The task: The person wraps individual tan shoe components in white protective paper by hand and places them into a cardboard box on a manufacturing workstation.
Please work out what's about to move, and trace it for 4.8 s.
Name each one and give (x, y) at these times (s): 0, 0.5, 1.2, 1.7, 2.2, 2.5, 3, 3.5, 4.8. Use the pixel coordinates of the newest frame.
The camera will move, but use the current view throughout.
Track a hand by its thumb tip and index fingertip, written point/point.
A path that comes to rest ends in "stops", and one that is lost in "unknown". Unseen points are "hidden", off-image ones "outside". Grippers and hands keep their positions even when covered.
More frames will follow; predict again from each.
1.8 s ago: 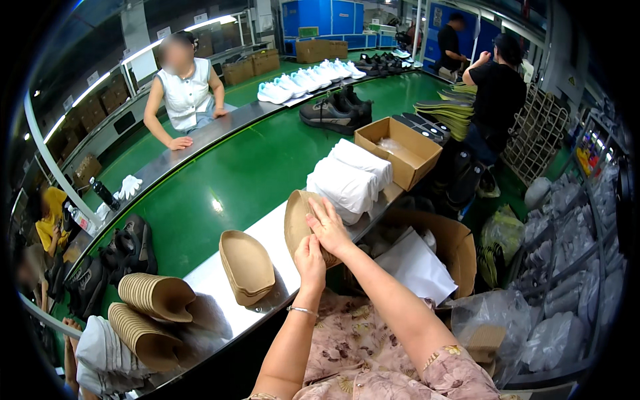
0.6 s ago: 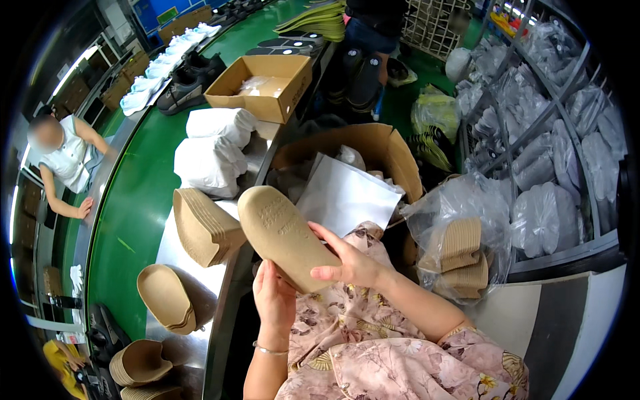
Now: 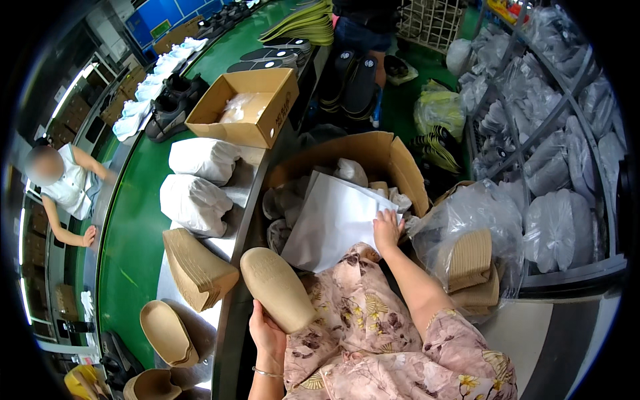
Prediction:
tan molded cardboard shoe insert: (277, 289) (289, 281) (281, 240) hidden hidden hidden hidden hidden hidden
white wrapping paper sheet: (335, 220) (338, 218) (301, 233) (303, 287) (316, 293) (302, 297) (306, 298) (309, 313) (254, 309)
left hand: (253, 302)/(266, 292) (266, 292)/(277, 284) (284, 253)/(298, 252) (303, 274)/(314, 264) (300, 284)/(309, 267) (301, 285)/(309, 265) (309, 290)/(311, 278) (316, 304)/(321, 293) (262, 271)/(271, 272)
right hand: (375, 222)/(380, 215) (369, 222)/(369, 221) (316, 283)/(317, 278) (317, 276)/(306, 249) (329, 274)/(330, 242) (310, 281)/(315, 237) (311, 294)/(320, 236) (322, 317)/(314, 241) (342, 307)/(315, 263)

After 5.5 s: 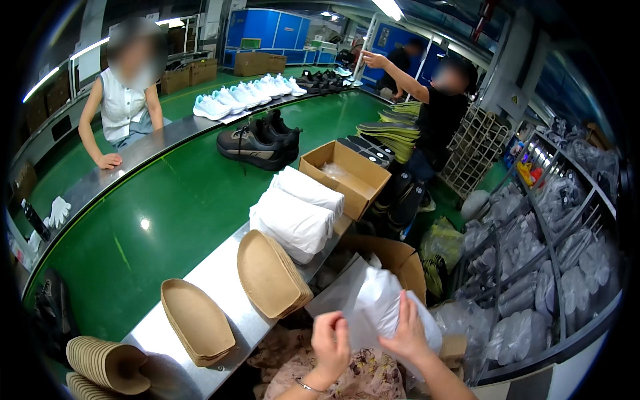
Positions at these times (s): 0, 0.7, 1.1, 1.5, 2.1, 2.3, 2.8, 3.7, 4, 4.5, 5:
white wrapping paper sheet: (388, 308) (368, 301) (372, 319) (380, 329) (383, 326) (383, 328) (372, 328) (368, 332) (368, 334) (360, 328) (345, 324)
left hand: (345, 321)/(341, 314) (365, 324)/(358, 312) (360, 327)/(359, 320) (364, 350)/(369, 321) (381, 352)/(369, 320) (382, 356)/(365, 317) (357, 353)/(363, 324) (372, 369)/(373, 329) (372, 365)/(371, 329) (349, 357)/(364, 319) (340, 364)/(354, 309)
right hand: (380, 337)/(405, 292) (362, 338)/(399, 288) (402, 308)/(384, 304) (411, 310)/(386, 307) (411, 310)/(386, 308) (413, 313)/(388, 309) (399, 313)/(371, 313) (391, 314)/(362, 318) (390, 315)/(364, 315) (388, 345)/(370, 336) (372, 351)/(359, 347)

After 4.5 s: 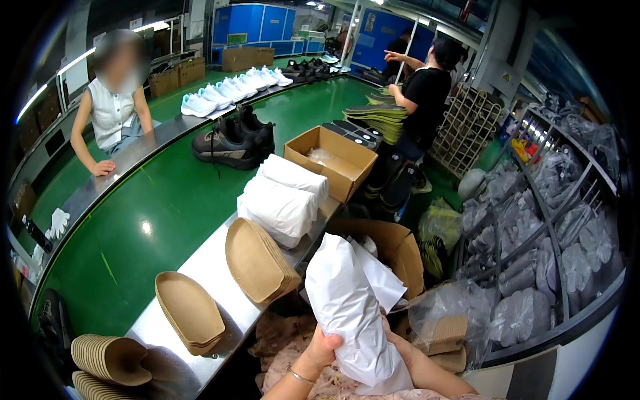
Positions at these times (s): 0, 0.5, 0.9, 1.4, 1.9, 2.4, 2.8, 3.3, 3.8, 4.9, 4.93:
white wrapping paper sheet: (349, 310) (333, 307) (344, 305) (340, 313) (335, 298) (336, 297) (331, 294) (329, 296) (323, 288) (337, 310) (336, 308)
left hand: (335, 339)/(353, 301) (322, 346)/(340, 291) (326, 340)/(354, 289) (322, 336)/(359, 292) (332, 315)/(322, 283) (334, 310)/(322, 283) (321, 310)/(323, 280) (309, 303)/(324, 270) (310, 298)/(325, 268) (336, 355)/(370, 287) (332, 352)/(369, 287)
right hand: (379, 327)/(362, 319) (364, 334)/(352, 330) (387, 315)/(367, 312) (376, 323)/(353, 323) (376, 370)/(379, 311) (362, 349)/(389, 305) (375, 333)/(385, 320) (393, 325)/(377, 315) (377, 321)/(370, 314) (416, 354)/(377, 333) (417, 353)/(377, 332)

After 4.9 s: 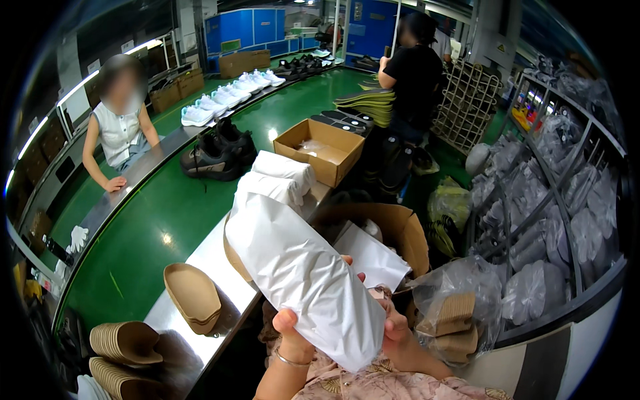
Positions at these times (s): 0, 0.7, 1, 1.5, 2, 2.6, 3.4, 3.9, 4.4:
white wrapping paper sheet: (305, 278) (301, 276) (314, 278) (321, 268) (327, 263) (281, 216) (243, 172) (229, 158) (265, 128)
left hand: (282, 310)/(334, 256) (283, 300)/(323, 253) (308, 305)/(328, 259) (317, 295)/(320, 259) (328, 276)/(316, 254) (232, 176)/(246, 182) (199, 144)/(205, 147) (195, 146)/(203, 148) (212, 139)/(220, 154)
right hand: (399, 328)/(357, 306) (386, 297)/(344, 286) (371, 283)/(346, 281) (388, 283)/(370, 272) (348, 312)/(384, 275) (310, 247)/(322, 205) (253, 174)/(277, 152) (236, 153)/(256, 140) (271, 131)/(285, 119)

